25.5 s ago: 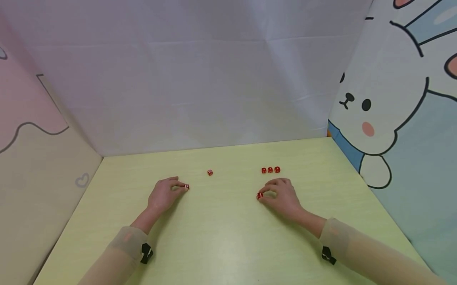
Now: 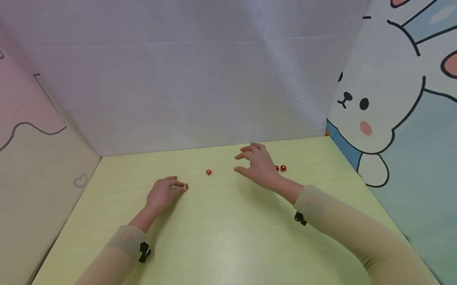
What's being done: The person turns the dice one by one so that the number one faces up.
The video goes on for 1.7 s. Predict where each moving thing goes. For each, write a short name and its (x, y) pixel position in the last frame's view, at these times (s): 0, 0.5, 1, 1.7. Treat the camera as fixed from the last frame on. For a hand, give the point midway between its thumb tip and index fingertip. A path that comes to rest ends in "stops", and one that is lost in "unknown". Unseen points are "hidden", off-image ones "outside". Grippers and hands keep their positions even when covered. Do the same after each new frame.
right hand: (235, 164) (216, 171) (209, 171) unknown

